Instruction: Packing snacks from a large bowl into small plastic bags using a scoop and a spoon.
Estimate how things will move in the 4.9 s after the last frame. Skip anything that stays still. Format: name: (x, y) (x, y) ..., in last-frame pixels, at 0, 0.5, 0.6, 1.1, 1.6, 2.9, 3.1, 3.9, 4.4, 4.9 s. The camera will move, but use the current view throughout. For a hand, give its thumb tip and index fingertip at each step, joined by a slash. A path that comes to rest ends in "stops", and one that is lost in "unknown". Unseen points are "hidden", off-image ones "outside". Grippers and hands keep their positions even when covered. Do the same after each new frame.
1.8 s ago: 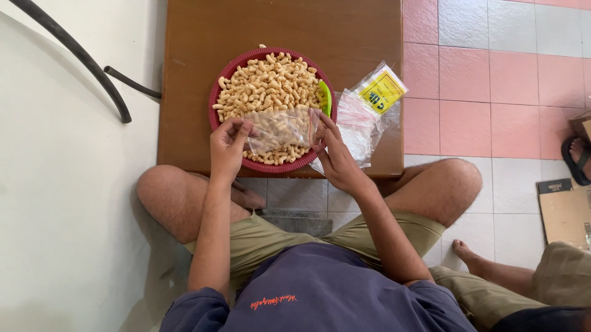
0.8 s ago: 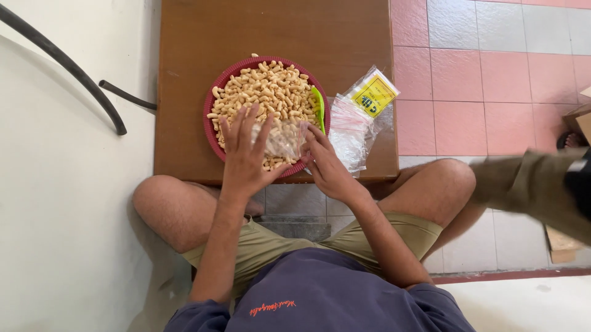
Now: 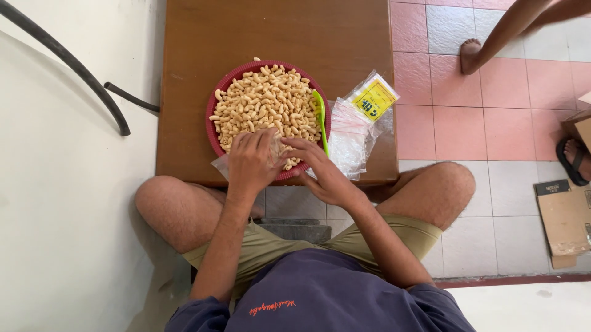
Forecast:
small clear plastic bag: (268, 153) (249, 143) (249, 143) (244, 141) (249, 142) (254, 142) (256, 142) (266, 113) (267, 108) (257, 103)
green plastic spoon: (321, 114) (321, 114) (321, 114) (317, 112) (318, 112) (313, 112) (313, 112) (260, 92) (219, 91) (288, 102)
left hand: (291, 155)/(276, 130) (270, 143)/(251, 122) (269, 144)/(251, 122) (263, 144)/(245, 123) (268, 148)/(248, 123) (276, 151)/(252, 126) (276, 151)/(252, 126) (292, 119)/(267, 97) (291, 113)/(268, 89) (280, 105)/(258, 87)
right hand: (290, 170)/(282, 157) (327, 138)/(328, 121) (322, 141)/(329, 123) (329, 139)/(330, 122) (334, 132)/(330, 120) (334, 131)/(330, 118) (335, 131)/(330, 118) (323, 125)/(318, 108) (313, 131)/(307, 106) (324, 125)/(323, 111)

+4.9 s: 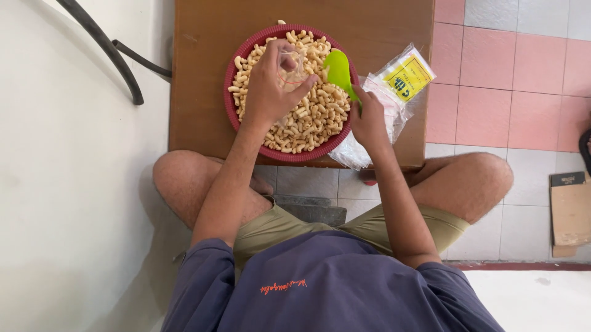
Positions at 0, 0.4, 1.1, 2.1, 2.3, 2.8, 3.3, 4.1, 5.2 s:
small clear plastic bag: (290, 74) (292, 74) (293, 72) (296, 72) (296, 73) (292, 69) (279, 66) (283, 69) (289, 72)
green plastic spoon: (341, 77) (336, 81) (339, 73) (341, 60) (328, 59) (339, 54) (343, 65) (334, 69) (310, 63)
left hand: (317, 77)/(293, 55) (316, 78)/(294, 55) (317, 80)/(294, 55) (317, 88)/(295, 52) (317, 85)/(296, 50) (314, 79)/(293, 49) (301, 69)/(281, 44) (305, 74)/(286, 47) (310, 78)/(290, 43)
right hand: (354, 101)/(354, 85) (353, 103)/(348, 90) (356, 100)/(352, 83) (365, 98)/(357, 72) (354, 102)/(346, 74) (362, 98)/(357, 67) (356, 93)/(352, 75) (354, 99)/(344, 86) (334, 102)/(329, 76)

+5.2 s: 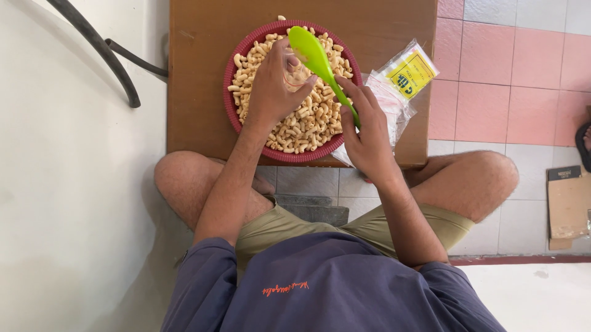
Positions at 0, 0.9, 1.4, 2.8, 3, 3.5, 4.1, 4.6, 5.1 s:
green plastic spoon: (319, 65) (348, 71) (337, 79) (358, 66) (343, 71) (340, 75) (334, 77) (329, 81) (331, 75)
right hand: (343, 105)/(338, 78) (362, 97)/(360, 79) (358, 102)/(348, 89) (373, 92)/(371, 74) (362, 95)/(355, 81) (357, 95)/(352, 82) (360, 98)/(348, 87) stops

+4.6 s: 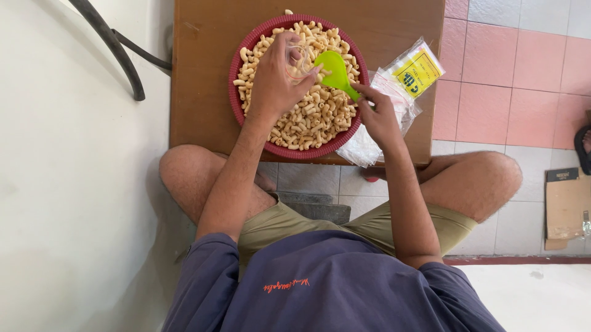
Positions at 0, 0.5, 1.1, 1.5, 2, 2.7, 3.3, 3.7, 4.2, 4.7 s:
green plastic spoon: (336, 77) (339, 70) (326, 52) (345, 50) (345, 76) (353, 59) (341, 50) (341, 51) (332, 51) (335, 50)
right hand: (361, 100)/(351, 85) (364, 98)/(354, 82) (352, 96)/(347, 67) (371, 92)/(363, 61) (358, 105)/(352, 85) (373, 94)/(366, 74) (365, 93)/(360, 67) (365, 93)/(360, 66) (360, 95)/(353, 68) (361, 96)/(355, 68)

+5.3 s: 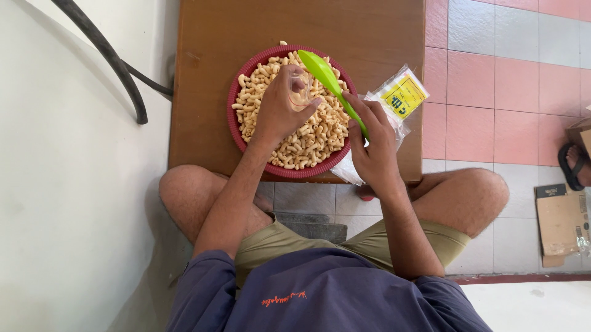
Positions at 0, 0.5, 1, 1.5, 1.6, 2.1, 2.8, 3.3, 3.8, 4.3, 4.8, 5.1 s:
green plastic spoon: (327, 80) (352, 87) (333, 103) (331, 103) (334, 100) (344, 101) (341, 96) (324, 91) (353, 84) (335, 99) (336, 101) (348, 90)
left hand: (321, 104)/(301, 72) (314, 91)/(296, 74) (318, 96)/(298, 75) (321, 99)/(300, 76) (319, 100)/(299, 76) (318, 98)/(299, 76) (317, 102)/(300, 80) (325, 108)/(305, 80) (318, 105)/(302, 82) stops
right hand: (357, 119)/(345, 90) (367, 121)/(363, 98) (351, 127)/(343, 109) (352, 127)/(344, 113) (356, 125)/(347, 111) (360, 122)/(355, 109) (362, 122)/(353, 106) (348, 134)/(343, 108) (368, 118)/(366, 96) (354, 122)/(347, 108) (359, 124)/(348, 110) (371, 119)/(361, 104)

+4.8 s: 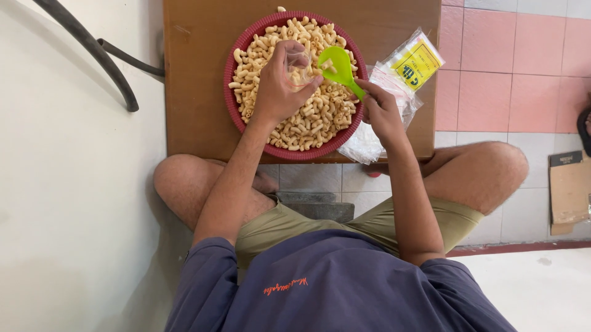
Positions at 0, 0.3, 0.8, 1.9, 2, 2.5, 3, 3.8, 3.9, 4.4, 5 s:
small clear plastic bag: (298, 72) (300, 72) (302, 73) (299, 72) (299, 72) (297, 71) (298, 71) (297, 71) (298, 71) (310, 70) (319, 69)
green plastic spoon: (342, 73) (355, 60) (324, 62) (333, 76) (333, 76) (348, 52) (344, 51) (361, 56) (360, 58) (353, 65) (349, 54)
left hand: (321, 78)/(303, 53) (324, 81)/(303, 53) (327, 82)/(304, 52) (320, 80)/(302, 53) (320, 78)/(302, 53) (320, 78)/(301, 52) (322, 78)/(302, 52) (321, 78)/(302, 53) (321, 78)/(302, 53) (333, 77)/(316, 52) (341, 75)/(319, 47)
right hand: (368, 97)/(355, 83) (382, 92)/(370, 75) (354, 110)/(345, 80) (359, 99)/(346, 84) (359, 99)/(345, 86) (377, 93)/(365, 69) (371, 95)/(365, 65) (378, 83)/(372, 65) (376, 84)/(370, 67) (377, 90)/(365, 74) (384, 104)/(373, 74)

